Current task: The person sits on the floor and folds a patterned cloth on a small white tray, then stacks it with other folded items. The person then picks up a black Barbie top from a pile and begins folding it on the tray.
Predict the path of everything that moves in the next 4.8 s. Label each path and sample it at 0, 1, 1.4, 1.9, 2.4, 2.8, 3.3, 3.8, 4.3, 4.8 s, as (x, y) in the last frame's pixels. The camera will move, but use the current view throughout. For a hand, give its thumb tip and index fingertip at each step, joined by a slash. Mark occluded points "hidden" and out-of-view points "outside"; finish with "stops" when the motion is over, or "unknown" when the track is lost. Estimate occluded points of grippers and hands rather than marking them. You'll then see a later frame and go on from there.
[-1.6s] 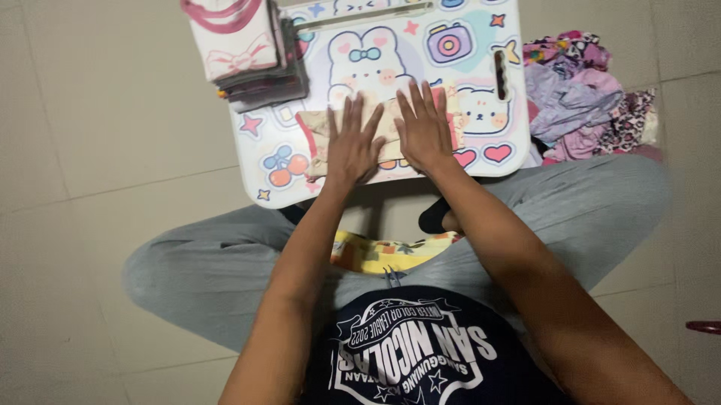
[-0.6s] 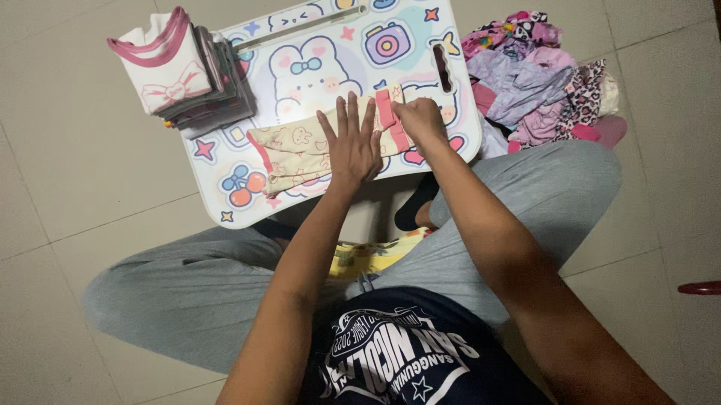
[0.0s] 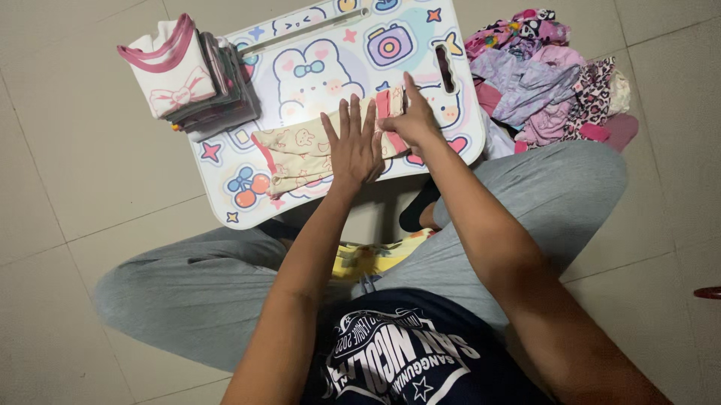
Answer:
cream patterned shirt with pink trim: (327, 144) (349, 147) (346, 139) (345, 141) (336, 140) (336, 146) (341, 137) (350, 126) (353, 128) (349, 123)
left hand: (379, 133)/(371, 101) (388, 122)/(382, 93) (324, 136)/(334, 116) (346, 134)/(336, 117) (326, 134)/(316, 120) (318, 143)/(313, 124) (349, 163)/(326, 139) (344, 163)/(327, 151) (344, 167)/(342, 149) (343, 173)/(350, 159)
right hand: (379, 123)/(406, 68) (411, 119)/(409, 100) (365, 140)/(364, 115) (364, 137)/(358, 112) (345, 158)/(332, 125) (341, 161)/(338, 126) (376, 127)/(384, 108) (366, 156)/(378, 125) (373, 160)/(379, 117) (378, 164)/(373, 140)

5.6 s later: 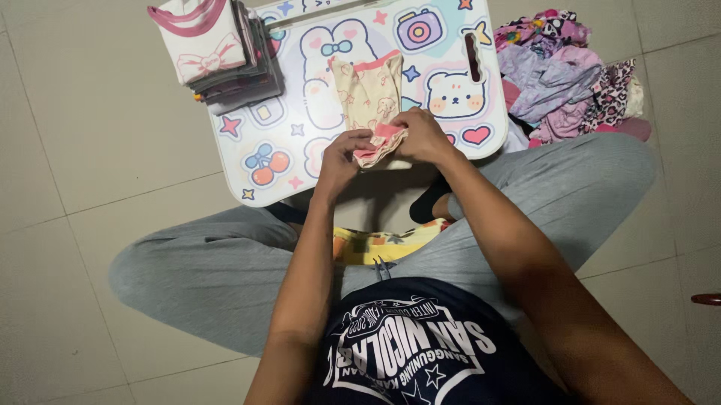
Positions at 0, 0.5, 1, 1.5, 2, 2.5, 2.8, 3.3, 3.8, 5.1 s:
cream patterned shirt with pink trim: (370, 107) (371, 109) (375, 129) (367, 114) (371, 110) (371, 108) (370, 113) (366, 123) (367, 127) (336, 125)
left hand: (359, 164)/(373, 148) (358, 150)/(358, 129) (360, 153)/(362, 138) (342, 96)/(343, 104) (349, 84)/(338, 91) (374, 112)/(369, 98) (372, 121)/(362, 91) (353, 109)/(342, 79) (359, 139)/(345, 104) (283, 117)/(257, 75)
right hand: (390, 152)/(392, 128) (393, 135)/(388, 118) (390, 145)/(383, 135) (381, 96)/(394, 83) (390, 88)/(405, 77) (377, 113)/(374, 94) (373, 118)/(376, 84) (370, 120)/(370, 84) (368, 146)/(377, 102) (350, 100)/(342, 85)

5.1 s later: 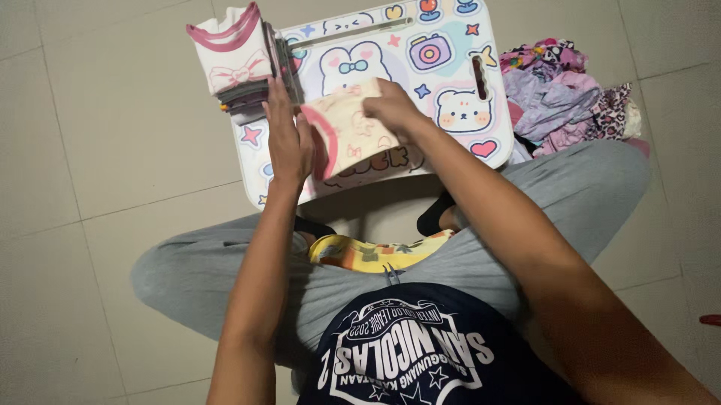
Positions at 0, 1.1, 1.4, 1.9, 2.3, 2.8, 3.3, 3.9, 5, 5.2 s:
cream patterned shirt with pink trim: (349, 130) (356, 143) (357, 142) (363, 139) (361, 140) (353, 138) (356, 147) (362, 141) (329, 149) (261, 116)
left hand: (300, 121)/(279, 81) (336, 112)/(332, 118) (332, 117)/(321, 119) (375, 145)/(364, 112) (351, 140)/(337, 114) (316, 140)/(308, 128) (362, 162)/(344, 131) (353, 156)/(317, 113) (307, 157)/(302, 136) (237, 133)/(240, 113)
right hand: (364, 107)/(356, 94) (356, 137)/(354, 108) (355, 139)/(350, 111) (368, 135)/(368, 106) (367, 146)/(363, 116) (376, 149)/(384, 144) (369, 170)/(362, 133) (377, 158)/(372, 95) (343, 145)/(330, 137) (290, 98)/(279, 82)

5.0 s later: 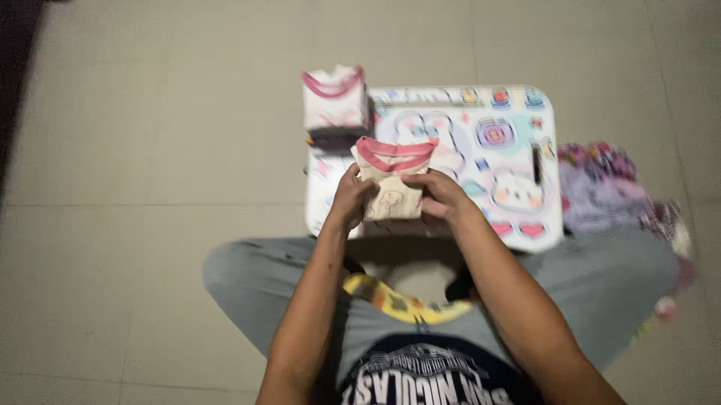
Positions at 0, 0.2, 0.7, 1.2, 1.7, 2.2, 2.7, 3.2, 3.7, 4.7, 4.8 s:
cream patterned shirt with pink trim: (393, 180) (356, 138) (322, 116) (326, 132) (332, 136) (332, 133) (375, 157) (402, 155) stops
stack of folded clothes: (336, 107) (336, 107) (336, 107) (336, 107) (336, 179) (337, 175) (378, 200) (401, 206) stops
left hand: (374, 183)/(373, 166) (334, 147)/(339, 134) (292, 95)/(296, 100) (298, 115)/(293, 123) (281, 125)/(303, 139) (299, 135)/(305, 159) (340, 157)/(346, 183) (355, 155)/(349, 141) (390, 173)/(385, 141) (380, 157)/(380, 177) (382, 159)/(383, 173)
right hand: (407, 178)/(395, 172) (383, 128)/(375, 118) (336, 101)/(336, 102) (342, 119)/(358, 117) (374, 102)/(364, 135) (364, 110)/(356, 122) (411, 134)/(389, 145) (464, 132)/(463, 128) (391, 171)/(392, 138) (419, 149)/(410, 159) (418, 151)/(411, 160)

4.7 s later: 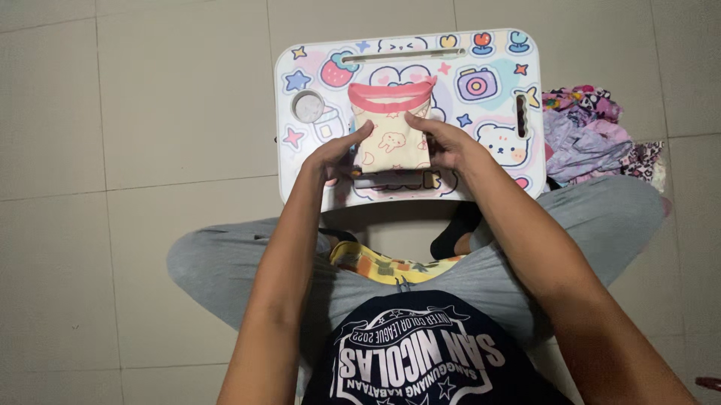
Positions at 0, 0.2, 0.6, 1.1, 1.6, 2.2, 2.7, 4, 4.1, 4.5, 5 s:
cream patterned shirt with pink trim: (391, 127) (390, 129) (338, 101) (53, 127) (134, 181) (167, 202) (152, 206) (139, 207) (139, 207) (139, 207) hidden
stack of folded clothes: (392, 177) (391, 178) (317, 146) (92, 184) (191, 206) hidden hidden hidden hidden hidden hidden
left hand: (367, 128)/(367, 146) (370, 130)/(371, 142) (316, 109)/(331, 126) (51, 152)/(87, 142) (162, 204)/(170, 187) (182, 208)/(197, 215) (189, 210)/(173, 230) (263, 141)/(265, 132) (277, 141)/(282, 130) (430, 149)/(442, 138) (578, 189)/(585, 171)
right hand: (409, 117)/(399, 127) (409, 119)/(399, 128) (357, 83)/(344, 97) (98, 88)/(104, 92) (144, 162)/(142, 155) (178, 184)/(195, 168) (177, 191)/(170, 171) (325, 139)/(305, 108) (368, 134)/(351, 100) (586, 165)/(607, 132) (610, 236)/(626, 218)

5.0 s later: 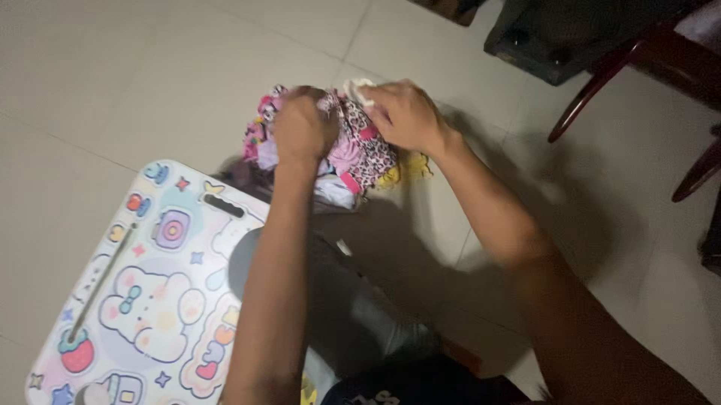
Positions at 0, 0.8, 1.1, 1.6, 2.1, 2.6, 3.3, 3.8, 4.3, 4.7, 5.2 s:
lavender garment: (268, 149) (294, 162) (342, 143) (306, 97) stops
light pink garment: (344, 150) (344, 150) (344, 150) (349, 150) (375, 110) stops
light blue garment: hidden (283, 120) (283, 120) (283, 120) (308, 159) (349, 127) (368, 138) stops
purple unicorn-print and navy garment: hidden hidden (282, 112) (282, 112) (282, 112) (282, 112) (300, 141) (315, 138) (311, 82) (284, 95) (233, 113)
left hand: (326, 110)/(315, 96) (285, 179)/(275, 167) (285, 181)/(272, 168) (294, 204)/(283, 172) (298, 208)/(285, 183) (302, 209)/(280, 175) (298, 208)/(284, 179) (302, 207)/(283, 179) (301, 186)/(279, 157) (302, 130)/(303, 110) (260, 145)/(242, 141)
right hand: (371, 110)/(361, 89) (328, 163)/(312, 149) (374, 158)/(370, 143) (360, 140)/(367, 119) (335, 175)/(337, 172) (374, 100)/(368, 97) (318, 176)/(327, 157) (353, 141)/(370, 145) (410, 58)/(409, 61) (302, 66)/(303, 58) (342, 195)/(344, 190)

